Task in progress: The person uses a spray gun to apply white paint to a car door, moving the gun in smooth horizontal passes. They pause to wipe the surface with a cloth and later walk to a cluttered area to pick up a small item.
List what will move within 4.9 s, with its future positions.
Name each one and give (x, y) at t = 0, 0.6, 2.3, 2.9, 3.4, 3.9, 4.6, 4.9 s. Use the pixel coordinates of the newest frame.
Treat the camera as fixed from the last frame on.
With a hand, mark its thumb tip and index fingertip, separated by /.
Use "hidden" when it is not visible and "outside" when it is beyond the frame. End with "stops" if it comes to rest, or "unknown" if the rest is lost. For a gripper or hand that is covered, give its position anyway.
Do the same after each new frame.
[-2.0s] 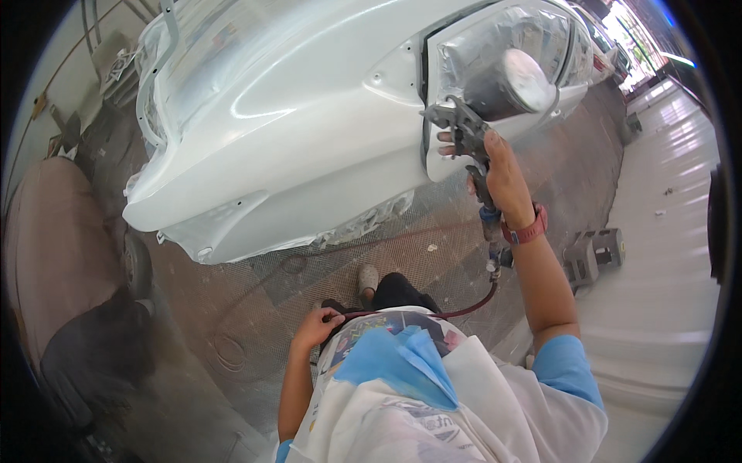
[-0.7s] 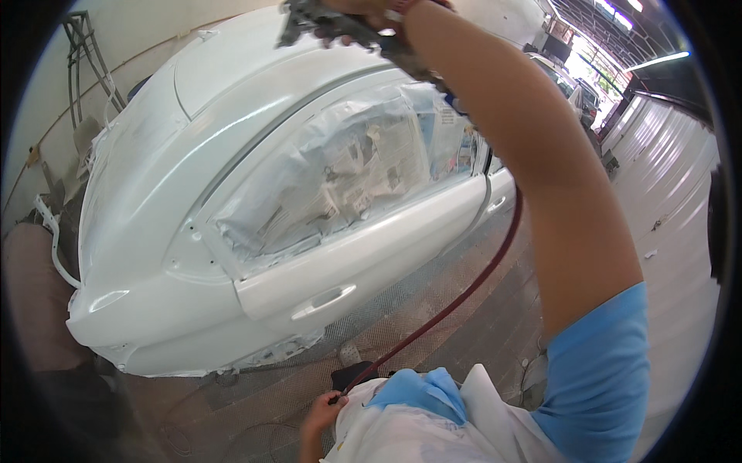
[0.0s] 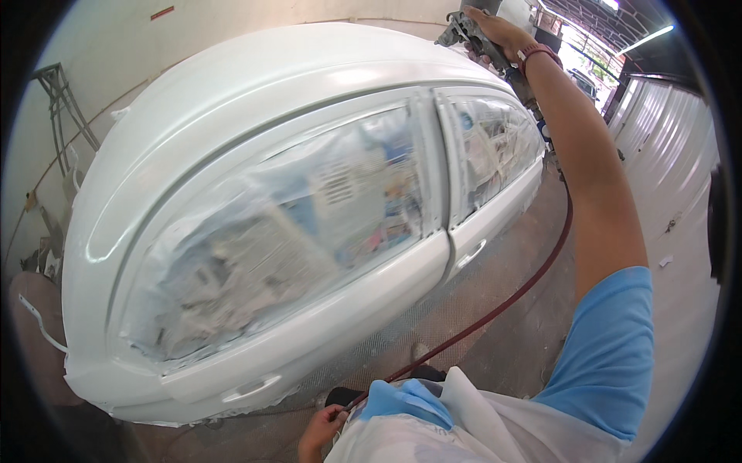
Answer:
spray gun with paint cup: (481, 35) (541, 67) (134, 273) (499, 96) (387, 141) (112, 334) (458, 118) (518, 104)
red air hose: (510, 301) (555, 224) (403, 405) (469, 367) (426, 399) (364, 434) (466, 360) (522, 314)
left hand: (347, 414)/(349, 414) (426, 367)/(424, 369) outside (373, 442)/(380, 446) (366, 454)/(375, 457) outside (391, 443)/(400, 448) (429, 410)/(431, 415)
right hand: (461, 8)/(461, 28) (538, 53)/(532, 68) (109, 276)/(152, 298) (494, 77)/(474, 101) (371, 133)/(368, 168) (106, 363)/(127, 353) (435, 124)/(413, 161) (522, 91)/(503, 114)

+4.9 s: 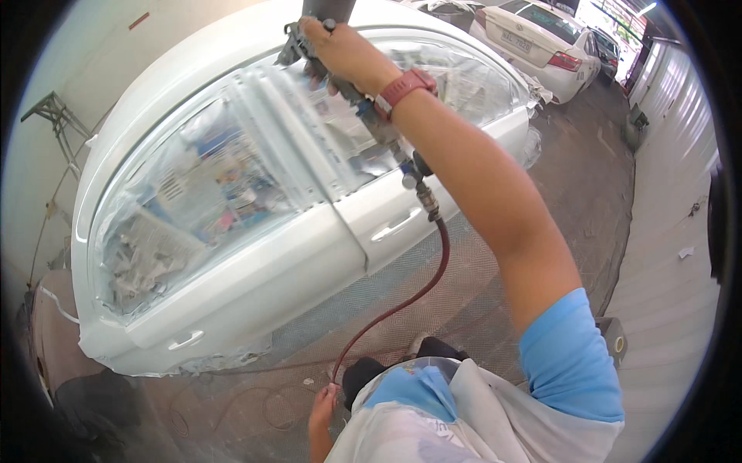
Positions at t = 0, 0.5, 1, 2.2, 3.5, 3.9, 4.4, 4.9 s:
spray gun with paint cup: (319, 41) (479, 27) (530, 63) (478, 14) (541, 73) (512, 42) (550, 94) (576, 172)
red air hose: (394, 310) (490, 233) (507, 198) (547, 149) (538, 183) (522, 178) (538, 192) (563, 219)
left hand: (333, 385)/(340, 391) (394, 337)/(397, 345) (413, 287)/(411, 300) (494, 267)/(492, 275) (484, 279)/(484, 293) (488, 291)/(484, 303) (489, 278)/(480, 287) (524, 224)/(511, 221)
right hand: (305, 25)/(309, 60) (474, 15)/(467, 37) (529, 56)/(520, 68) outside (542, 70)/(533, 79) (516, 36)/(502, 47) (548, 92)/(541, 99) (570, 164)/(565, 167)

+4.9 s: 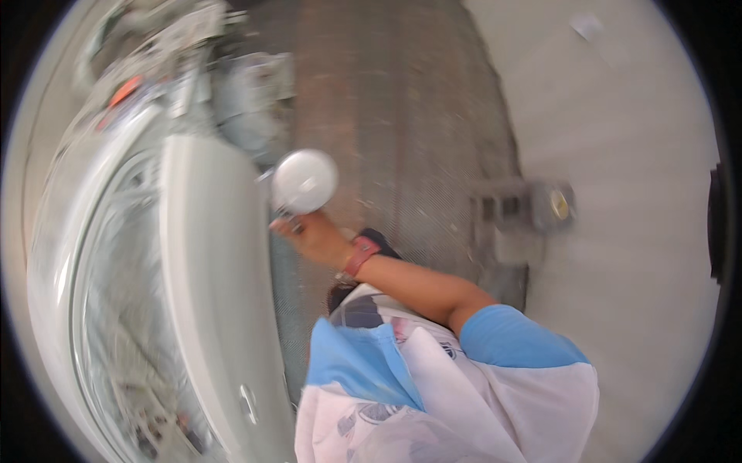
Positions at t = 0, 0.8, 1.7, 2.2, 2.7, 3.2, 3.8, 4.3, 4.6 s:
spray gun with paint cup: (299, 194) (380, 305) (461, 381) (478, 385) (467, 410) (477, 395) (474, 402) (481, 385) (476, 390)
red air hose: (349, 270) (451, 255) (427, 370) (433, 419) (430, 432) (447, 420) (458, 434) (450, 427) (446, 430)
roll of masking tape: (560, 205) (560, 205) (551, 199) (506, 393) (503, 427) (508, 410) (515, 403) stops
left hand: (312, 330)/(301, 320) (384, 317)/(384, 317) (473, 387)/(472, 386) (491, 390)/(482, 390) (483, 408)/(475, 409) (492, 398)/(484, 398) (497, 394)/(481, 397) (497, 389)/(489, 389) (493, 391)/(487, 391)
right hand: (273, 224)/(277, 210) (490, 266)/(495, 243) (549, 204)/(550, 197) (496, 382)/(490, 379) (494, 414)/(488, 408) (501, 400)/(497, 395) (510, 387)/(502, 387) stops

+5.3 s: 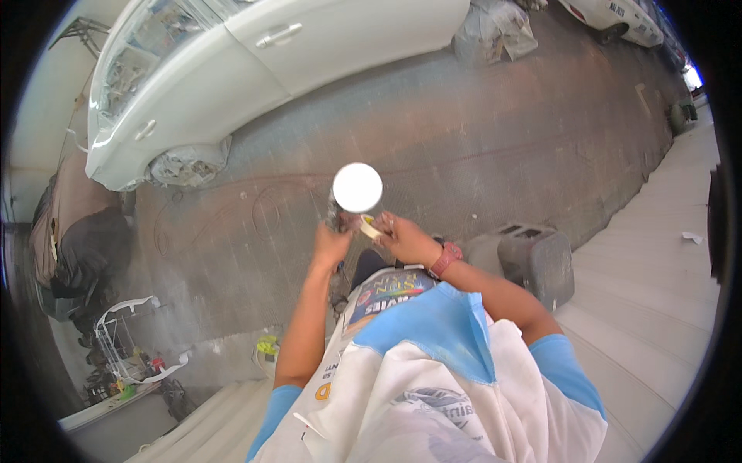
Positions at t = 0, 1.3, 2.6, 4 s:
spray gun with paint cup: (352, 196) (379, 200) (341, 196) (240, 252)
red air hose: (296, 179) (320, 172) (358, 156) (214, 200)
roll of masking tape: (371, 227) (389, 227) (545, 258) hidden
small piece of masking tape: hidden hidden (360, 225) (263, 249)
left hand: (359, 223)/(354, 220) (375, 217)/(372, 217) (356, 218)/(348, 222) (240, 266)/(244, 265)
right hand: (377, 239)/(378, 228) (394, 234)/(392, 226) (539, 261)/(546, 256) (259, 250)/(258, 250)

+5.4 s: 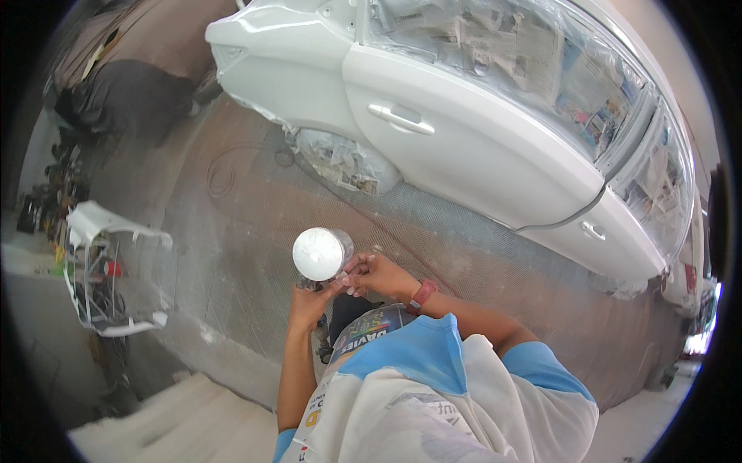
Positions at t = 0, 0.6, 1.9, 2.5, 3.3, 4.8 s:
spray gun with paint cup: (319, 260) (265, 186) (263, 184) (260, 175) (259, 176) (266, 175)
red air hose: (365, 218) (322, 177) (227, 156) (227, 144) stops
small piece of masking tape: (349, 274) (280, 201) outside stops
left hand: (341, 283)/(333, 271) (274, 204)/(274, 193) (263, 186)/(268, 197) (260, 180)/(266, 192) (258, 182)/(264, 194) (264, 181)/(270, 193)
right hand: (347, 278)/(346, 273) (278, 198)/(281, 197) outside stops

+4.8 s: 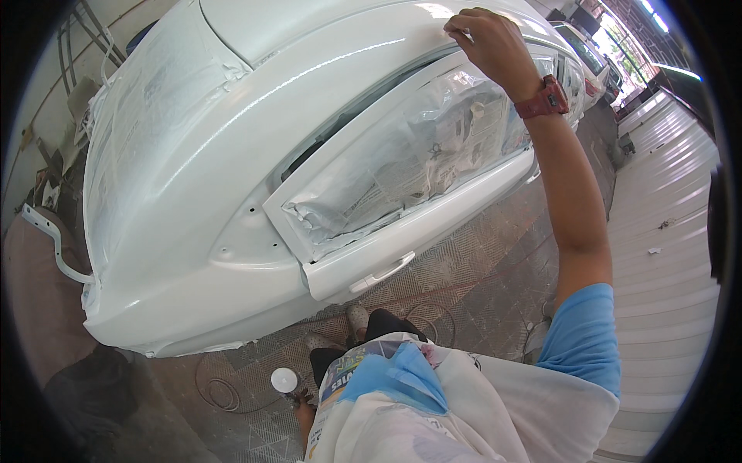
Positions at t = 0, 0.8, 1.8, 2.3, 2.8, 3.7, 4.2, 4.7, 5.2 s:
spray gun with paint cup: (288, 384) (290, 384) (293, 385) (294, 385) (296, 391) (285, 429) (263, 448) (248, 443) (217, 422)
red air hose: (232, 399) (232, 400) (234, 401) (232, 396) (230, 391) (227, 398) (218, 411) (217, 404) (209, 392)
small piece of masking tape: (446, 29) (455, 29) (446, 30) (463, 30) (404, 228) (286, 352) (228, 402) (219, 371) (209, 319)
left hand: (296, 391)/(306, 390) (298, 390)/(307, 390) (300, 391)/(309, 391) (303, 393)/(310, 391) (303, 398)/(312, 396) (294, 431)/(301, 427) (269, 452)/(276, 449) (253, 447)/(263, 444) (221, 426)/(230, 427)
right hand: (452, 29)/(453, 27) (462, 31)/(461, 28) (454, 32)/(454, 29) (476, 33)/(467, 27) (414, 245)/(403, 226) (293, 356)/(285, 352) (236, 406)/(237, 405) (222, 376)/(223, 369) (212, 323)/(214, 320)

